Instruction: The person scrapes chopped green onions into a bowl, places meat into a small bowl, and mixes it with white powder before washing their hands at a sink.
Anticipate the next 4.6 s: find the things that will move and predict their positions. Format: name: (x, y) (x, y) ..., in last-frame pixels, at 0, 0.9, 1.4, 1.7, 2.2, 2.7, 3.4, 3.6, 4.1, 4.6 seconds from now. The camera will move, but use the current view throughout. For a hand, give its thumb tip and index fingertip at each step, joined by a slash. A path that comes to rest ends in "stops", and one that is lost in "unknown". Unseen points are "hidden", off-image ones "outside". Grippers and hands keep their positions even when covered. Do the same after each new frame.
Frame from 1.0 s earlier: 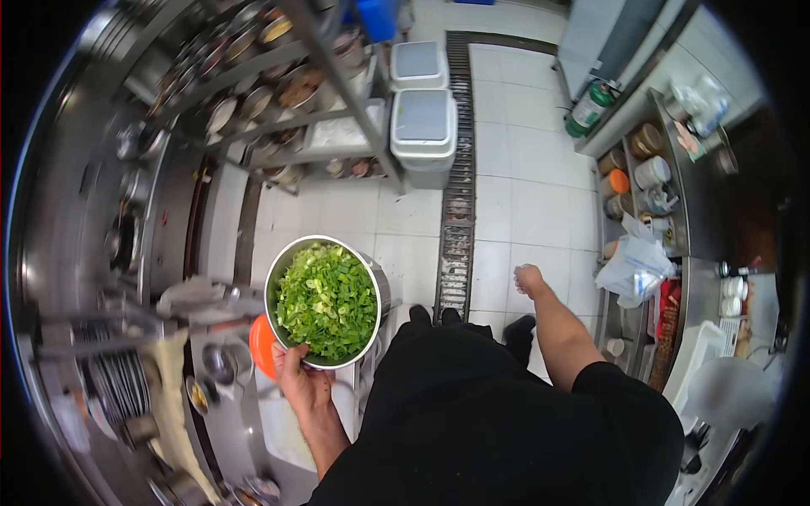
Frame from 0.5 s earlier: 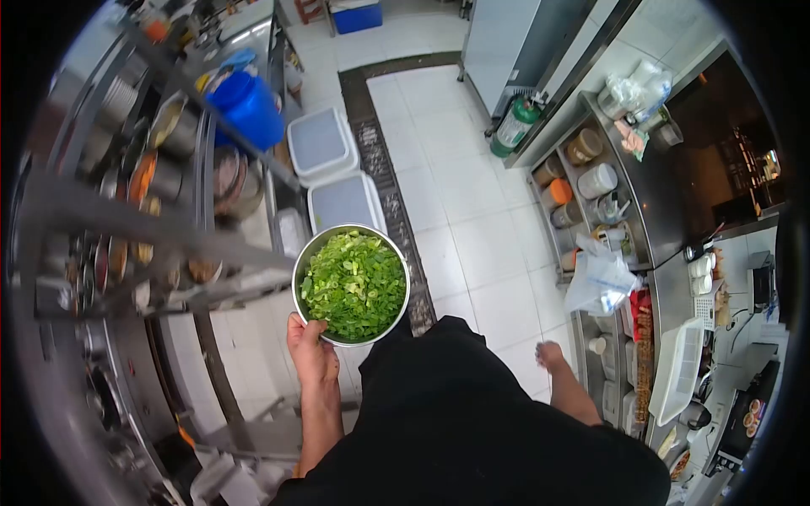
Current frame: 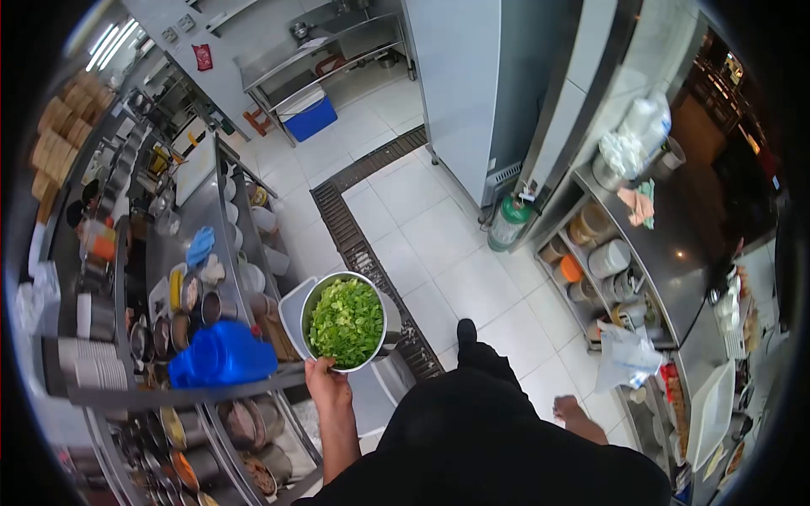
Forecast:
steel bowl of chopped green onions: (347, 323) (290, 104) (285, 63) (296, 51) (307, 26) stops
left hand: (329, 359)/(317, 354) (278, 112)/(272, 111) (277, 65)/(272, 66) (287, 52)/(282, 53) (302, 27)/(298, 27) (306, 24)/(304, 24) (323, 6)/(324, 10) (331, 13)/(334, 15) stops
right hand: (553, 393)/(554, 397) (474, 194)/(474, 196) (384, 75)/(386, 77) (368, 45)/(370, 47) (369, 14)/(369, 15) (340, 4)/(341, 1) (329, 8)/(327, 10) (331, 8)/(328, 9) (331, 5)/(328, 10) (335, 9)/(334, 12)

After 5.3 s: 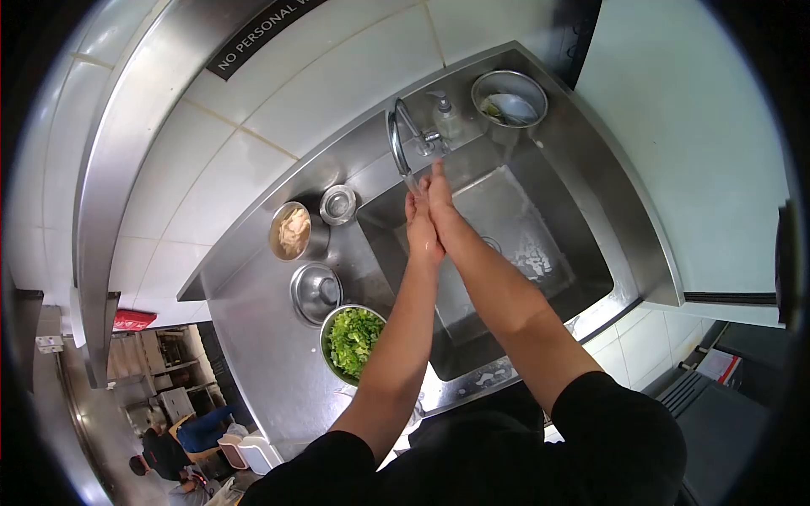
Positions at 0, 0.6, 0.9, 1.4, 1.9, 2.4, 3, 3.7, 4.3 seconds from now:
steel bowl of chopped green onions: (356, 343) (356, 343) (356, 343) (356, 343) (356, 343) (356, 343) (363, 340) (594, 427) (722, 428)
left hand: (422, 193)/(422, 188) (396, 174)/(413, 187) (419, 169)/(432, 173) (429, 201)/(437, 207) (459, 296)/(460, 307) (466, 344)/(466, 344) (445, 388)/(449, 386) (506, 406)/(507, 404) (680, 406)/(675, 404)
right hand: (438, 160)/(416, 179) (446, 170)/(404, 171) (440, 180)/(423, 180) (428, 203)/(430, 207) (433, 151)/(439, 146) (468, 200)/(458, 182) (387, 351)/(397, 343) (627, 443)/(628, 435) (712, 445)/(709, 451)

